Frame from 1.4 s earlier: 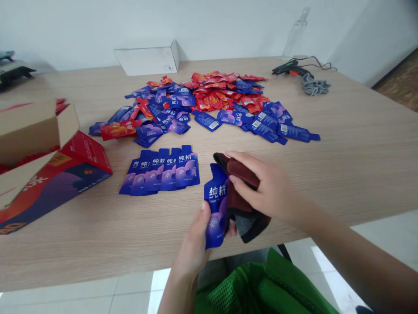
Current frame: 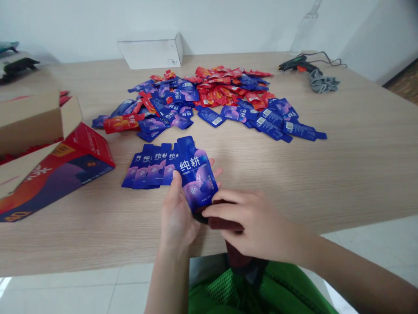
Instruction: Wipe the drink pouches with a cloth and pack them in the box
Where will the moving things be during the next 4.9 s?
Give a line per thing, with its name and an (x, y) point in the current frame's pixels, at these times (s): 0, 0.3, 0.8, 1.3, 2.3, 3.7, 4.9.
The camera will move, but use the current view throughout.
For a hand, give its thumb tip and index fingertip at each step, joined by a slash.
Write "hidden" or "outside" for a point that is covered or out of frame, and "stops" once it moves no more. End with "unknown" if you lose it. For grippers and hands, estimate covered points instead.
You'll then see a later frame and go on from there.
maroon and grey cloth: (234, 237) (224, 192) (229, 190) (260, 229) (227, 182) (220, 212) (301, 117)
blue drink pouch: (195, 174) (200, 174) (200, 174) (192, 179) hidden (182, 179) (229, 191)
left hand: (179, 167)/(203, 160) (186, 165)/(205, 155) (187, 164)/(202, 153) (179, 171)/(191, 158) unknown
right hand: (219, 221)/(202, 217) (216, 181)/(201, 170) (223, 173)/(207, 161) (241, 201)/(225, 194) (223, 173)/(210, 166) (214, 213)/(208, 210) (283, 102)/(284, 96)

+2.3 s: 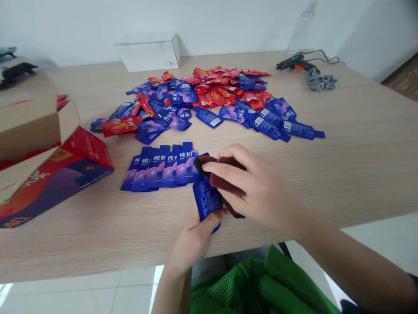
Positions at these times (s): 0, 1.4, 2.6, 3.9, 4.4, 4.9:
maroon and grey cloth: (225, 183) (219, 213) (301, 116) (312, 112) (312, 112) (298, 118)
blue drink pouch: hidden (182, 180) (228, 192) (242, 184) (240, 171) (240, 171)
blue drink pouch: (268, 128) (268, 128) (268, 128) (268, 121) (272, 219) (255, 198)
right hand: (222, 174)/(209, 167) (214, 214)/(207, 211) (283, 101)/(284, 95) (280, 126)/(272, 123) unknown

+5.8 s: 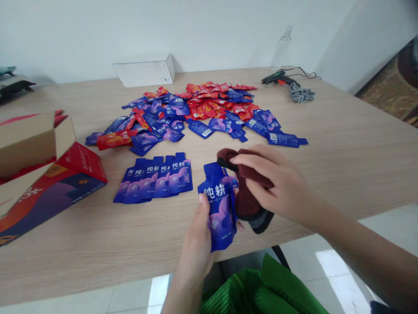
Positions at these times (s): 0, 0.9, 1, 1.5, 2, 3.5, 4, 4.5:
maroon and grey cloth: (250, 190) (217, 205) (210, 222) (203, 210) (224, 196) (238, 183) (230, 192) (215, 250)
blue drink pouch: (219, 206) (200, 191) (194, 186) (189, 186) (192, 196) (194, 200) (197, 204) (175, 194)
left hand: (206, 189)/(229, 183) (184, 174)/(212, 167) (177, 174)/(210, 165) (176, 176)/(206, 165) (169, 180)/(188, 160) (213, 205)/(195, 173) (193, 188)/(203, 180) (150, 178)/(176, 163)
right hand: (249, 178)/(231, 165) (213, 203)/(193, 187) (211, 225)/(190, 210) (203, 214)/(184, 199) (212, 186)/(191, 167) (229, 168)/(214, 156) (224, 177)/(210, 155) (209, 251)/(185, 237)

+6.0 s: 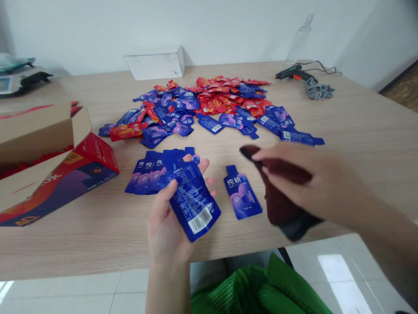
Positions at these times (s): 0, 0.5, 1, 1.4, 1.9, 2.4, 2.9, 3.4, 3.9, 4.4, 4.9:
maroon and grey cloth: (286, 192) (281, 117) (294, 113) (294, 113) (294, 113) (294, 113) (294, 113) (292, 112) (287, 163) (315, 157) (275, 178)
blue drink pouch: (192, 196) (215, 195) (258, 180) (255, 188) (256, 187) (264, 183) stops
blue drink pouch: (300, 138) (300, 138) (300, 138) (300, 138) (299, 135) (327, 167) (312, 173) (303, 153) hidden hidden hidden
left hand: (176, 176)/(189, 159) (226, 193)/(212, 167) (271, 207)/(237, 163) (244, 207)/(252, 189) (250, 209)/(261, 195) (243, 180)/(249, 174) (284, 208)/(289, 193) (266, 200)/(274, 181) (263, 182)/(267, 175) (227, 185)/(255, 185) (219, 187)/(218, 163)
right hand: (270, 167)/(252, 162) (273, 108)/(276, 101) (259, 174)/(264, 190) (253, 176)/(252, 181) (289, 147)/(291, 135) (314, 156)/(293, 162) (273, 119)/(266, 109) (282, 98)/(284, 94) (287, 165)/(258, 157) (295, 152)/(295, 109) (264, 174)/(247, 150)

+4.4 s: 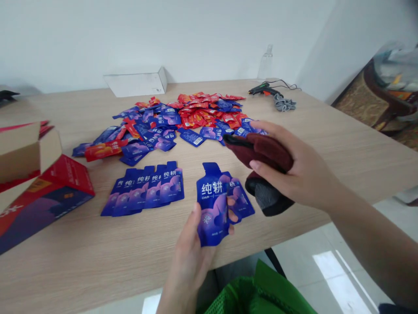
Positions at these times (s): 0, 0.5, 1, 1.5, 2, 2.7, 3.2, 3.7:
maroon and grey cloth: (266, 167) (236, 189) (241, 184) (235, 190) (208, 247) (197, 203) (224, 252) (232, 214)
blue drink pouch: hidden (189, 223) hidden (175, 233) (152, 219) (153, 223) (144, 220) (104, 261)
left hand: (201, 198)/(227, 196) (194, 202)/(195, 177) (203, 220)/(207, 189) (188, 208)/(192, 183) (158, 193)/(182, 183) (165, 196)/(178, 180) (135, 205)/(160, 179) (162, 209)/(169, 196)
right hand: (255, 164)/(249, 129) (232, 185)/(214, 166) (235, 179)/(215, 166) (233, 184)/(210, 163) (210, 245)/(179, 233) (201, 202)/(176, 188) (226, 251)/(198, 241) (227, 202)/(203, 190)

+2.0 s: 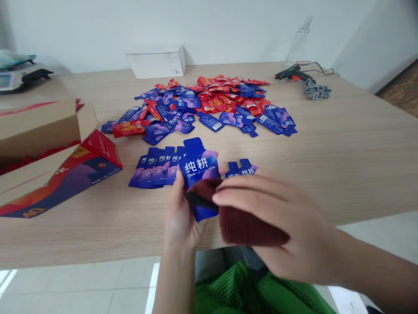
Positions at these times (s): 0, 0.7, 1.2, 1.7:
maroon and grey cloth: (243, 218) (228, 178) (252, 227) (265, 198)
blue drink pouch: (201, 179) (202, 183) (187, 183) (188, 190)
left hand: (184, 167)/(206, 161) (189, 172)/(202, 159) (164, 175)/(185, 155) (188, 182)/(193, 172)
right hand: (239, 218)/(212, 203) (230, 179)/(207, 161) (251, 227)/(226, 214) (259, 180)/(240, 163)

